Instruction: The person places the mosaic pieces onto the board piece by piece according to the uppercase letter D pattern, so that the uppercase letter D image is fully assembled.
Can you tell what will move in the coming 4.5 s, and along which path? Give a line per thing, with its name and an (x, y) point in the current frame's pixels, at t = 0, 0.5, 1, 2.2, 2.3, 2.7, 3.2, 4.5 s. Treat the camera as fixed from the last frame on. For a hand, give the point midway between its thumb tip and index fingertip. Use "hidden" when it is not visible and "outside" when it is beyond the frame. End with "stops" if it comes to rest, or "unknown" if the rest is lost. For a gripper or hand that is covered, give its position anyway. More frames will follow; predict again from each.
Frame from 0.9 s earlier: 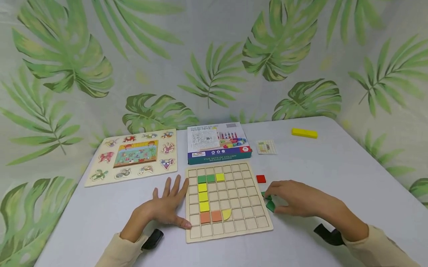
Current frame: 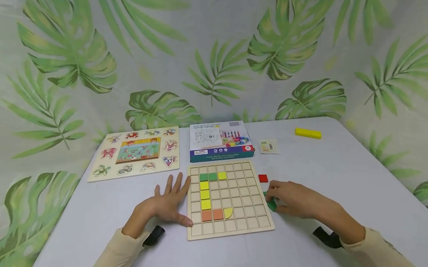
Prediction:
green quarter-circle tile: (272, 205) (272, 205) (258, 195) (235, 201) stops
right hand: (273, 208) (276, 206) (259, 193) (237, 200) (236, 203) (236, 204) (242, 197) (267, 181)

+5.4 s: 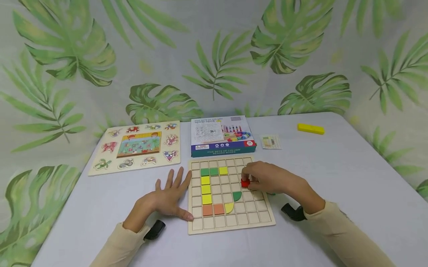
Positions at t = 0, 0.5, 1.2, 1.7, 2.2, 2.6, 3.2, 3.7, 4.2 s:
red square tile: (245, 183) (237, 187) stops
green quarter-circle tile: (271, 193) (271, 193) (271, 193) (271, 193) (271, 193) (268, 186) (263, 178) (245, 172) hidden
right hand: (248, 186) (240, 189) (243, 193) (247, 189) (266, 189) (270, 189) (263, 177) (245, 171) unknown

